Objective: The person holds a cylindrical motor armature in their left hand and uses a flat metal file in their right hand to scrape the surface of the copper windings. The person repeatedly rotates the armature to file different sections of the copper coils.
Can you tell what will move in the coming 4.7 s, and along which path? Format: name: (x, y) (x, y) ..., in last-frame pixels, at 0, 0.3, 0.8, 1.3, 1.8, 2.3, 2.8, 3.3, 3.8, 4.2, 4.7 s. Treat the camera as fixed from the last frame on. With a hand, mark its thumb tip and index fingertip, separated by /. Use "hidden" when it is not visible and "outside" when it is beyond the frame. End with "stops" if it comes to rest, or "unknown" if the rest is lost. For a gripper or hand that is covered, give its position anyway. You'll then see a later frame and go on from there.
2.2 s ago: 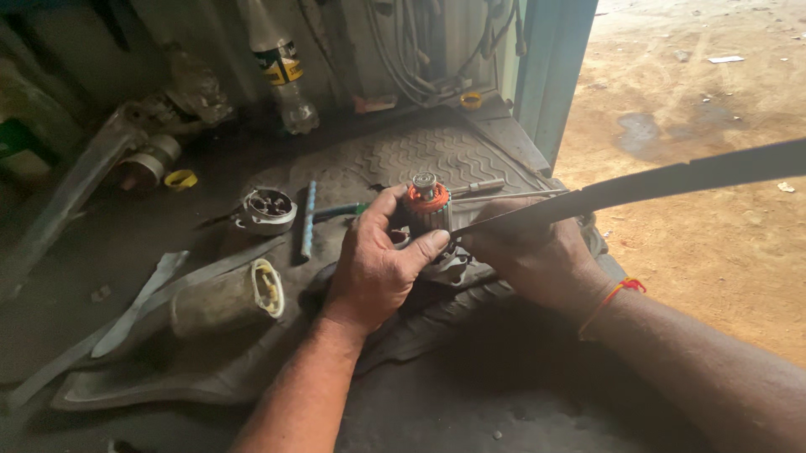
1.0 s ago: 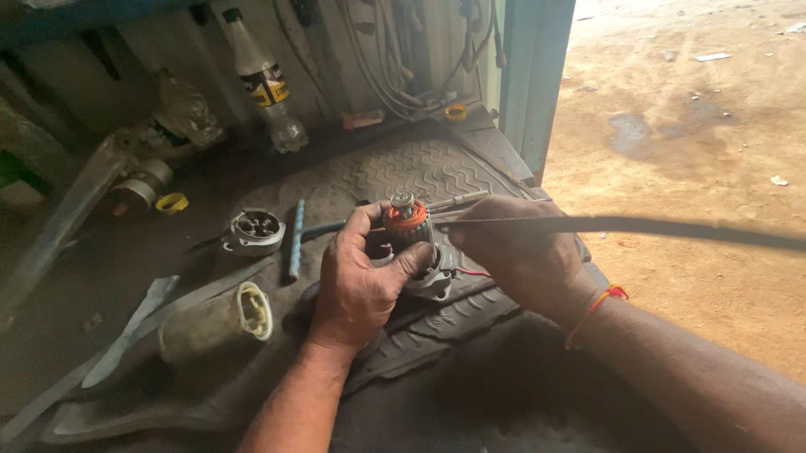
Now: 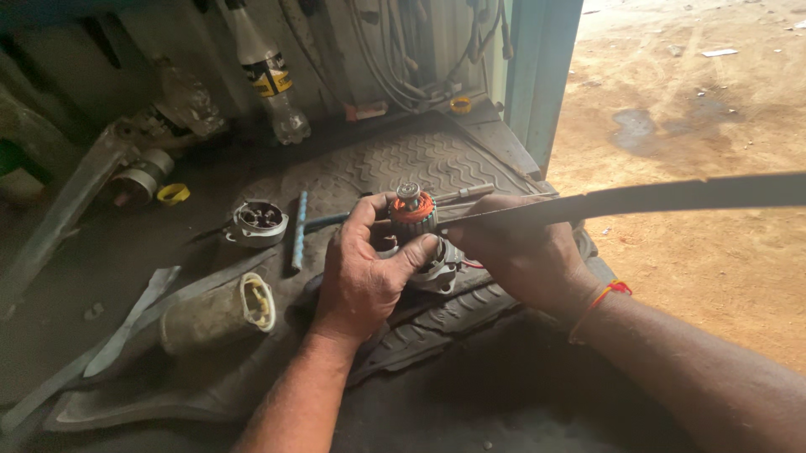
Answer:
long flat metal file blade: (620, 200) (620, 189) (620, 183) (629, 177) (622, 216) (621, 213) (623, 203) (619, 192) (623, 191) (628, 198) (617, 214)
right hand: (455, 235)/(461, 236) (455, 249)/(466, 246) (454, 256)/(473, 255) (459, 257)/(473, 255) (460, 223)/(461, 217) (455, 217)/(456, 217) (455, 249)/(459, 244) (459, 262)/(463, 255) (457, 257)/(466, 254) (460, 248)/(470, 244) (459, 213)/(465, 220)

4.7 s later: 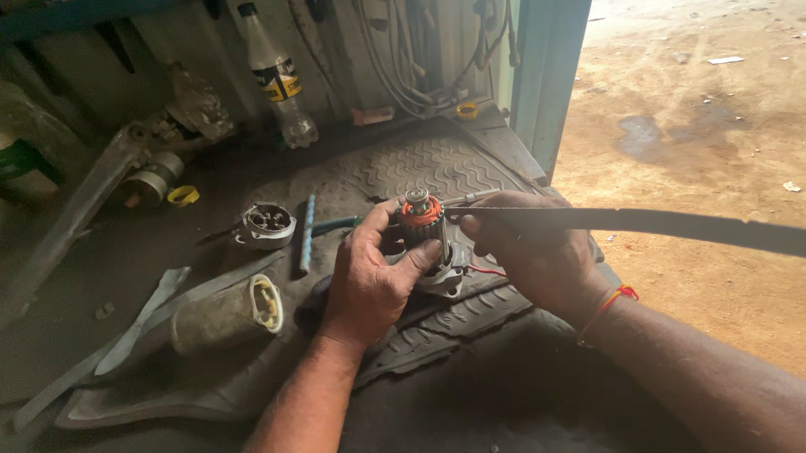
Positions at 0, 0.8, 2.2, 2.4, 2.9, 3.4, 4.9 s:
long flat metal file blade: (625, 220) (622, 209) (633, 218) (629, 218) (626, 210) (625, 201) (627, 218)
right hand: (466, 218)/(471, 225) (464, 255)/(466, 252) (467, 228)/(469, 231) (463, 225)/(465, 223) (465, 242)/(471, 242) (468, 269)/(458, 259) (459, 225)/(460, 229)

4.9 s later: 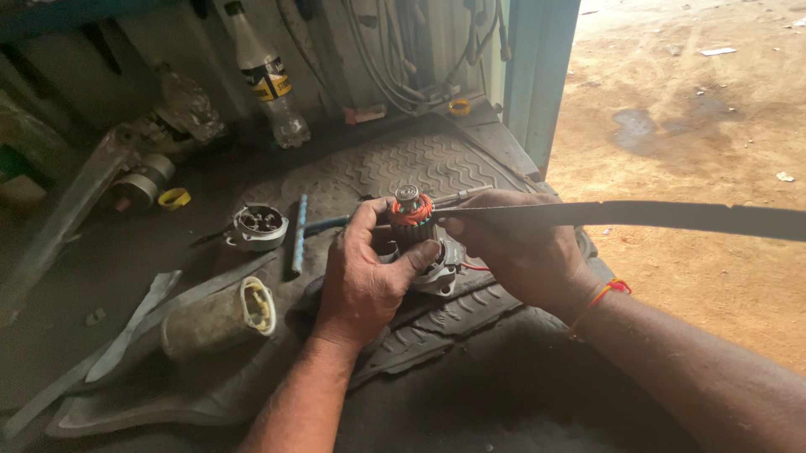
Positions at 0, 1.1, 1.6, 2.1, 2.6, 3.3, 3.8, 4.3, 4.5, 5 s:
long flat metal file blade: (620, 213) (630, 194) (627, 218) (620, 212) (626, 193) (628, 207) (621, 215) (619, 210) (620, 215) (622, 216)
right hand: (451, 223)/(453, 227) (452, 256)/(471, 257) (457, 229)/(456, 228) (451, 226)/(458, 230) (455, 258)/(458, 255) (461, 228)/(468, 231) (448, 222)/(455, 227) (456, 244)/(462, 243) (457, 255)/(454, 246) (468, 255)/(455, 245)

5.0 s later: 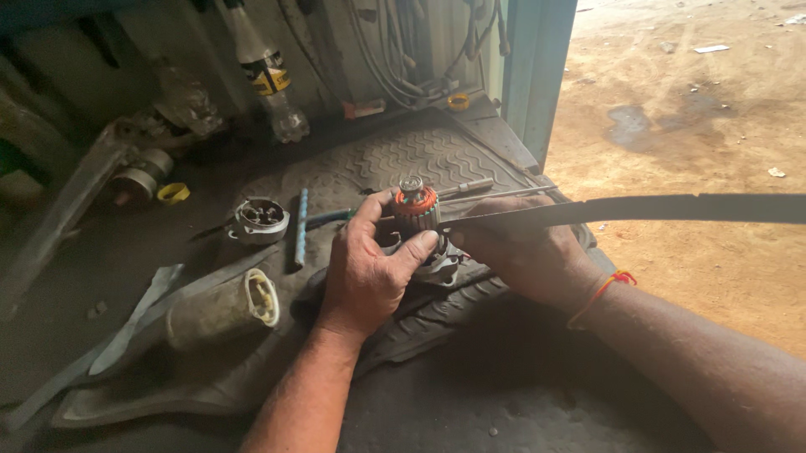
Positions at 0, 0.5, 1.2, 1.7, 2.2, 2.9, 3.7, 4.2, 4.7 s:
long flat metal file blade: (622, 208) (621, 205) (620, 196) (627, 176) (647, 158) (652, 141) (599, 102) (449, 131) (453, 149)
dark cloth rag: (309, 298) (309, 298) (309, 298) (309, 298) (361, 277) (369, 297) (373, 296) (429, 314) (397, 331)
left hand: (430, 236)/(418, 199) (430, 236)/(418, 200) (430, 236)/(419, 200) (429, 228)/(395, 176) (356, 287)/(340, 278) (353, 267)/(360, 260) (380, 275)/(374, 270) (454, 327)/(429, 323) (391, 253)/(346, 218)
right hand: (470, 248)/(456, 239) (475, 239)/(460, 237) (461, 246)/(466, 242) (464, 250)/(467, 247) (481, 228)/(475, 232) (493, 198)/(480, 214) (496, 215)/(495, 227) (474, 215)/(487, 216) (483, 196)/(484, 200)

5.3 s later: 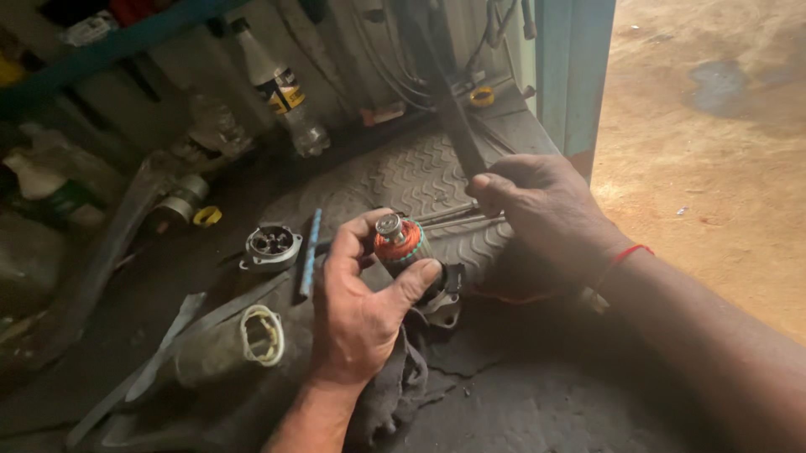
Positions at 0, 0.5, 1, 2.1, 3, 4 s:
long flat metal file blade: (447, 107) (424, 109) (418, 114) (423, 141) (434, 135) (405, 139)
left hand: (435, 268)/(395, 217) (428, 269)/(341, 191) (429, 272)/(341, 191) (432, 274)/(344, 193) (430, 279)/(365, 196) (424, 289)/(366, 199)
right hand: (478, 178)/(473, 190) (470, 190)/(472, 204) (465, 196)/(473, 207) (461, 203)/(474, 214) (444, 199)/(452, 193) (432, 212)/(440, 210)

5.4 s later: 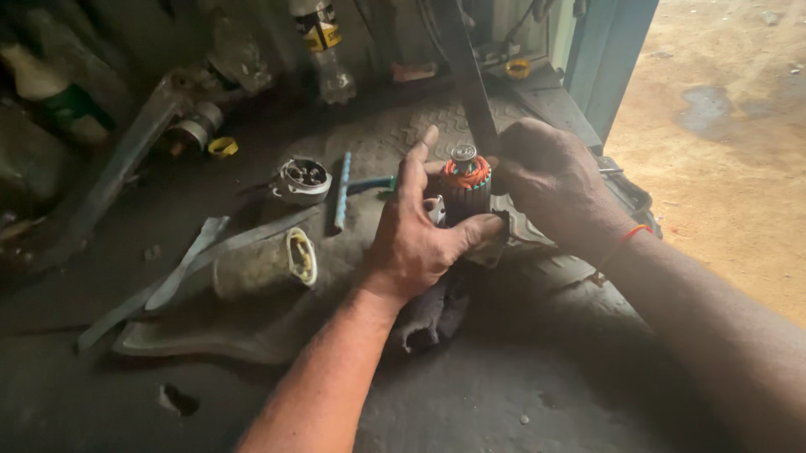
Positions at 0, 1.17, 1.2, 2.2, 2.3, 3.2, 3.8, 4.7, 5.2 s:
left hand: (494, 226)/(431, 132) (494, 220)/(467, 177) (493, 222)/(467, 178) (496, 219)/(470, 184) (498, 221)/(474, 182) (494, 215)/(468, 184) stops

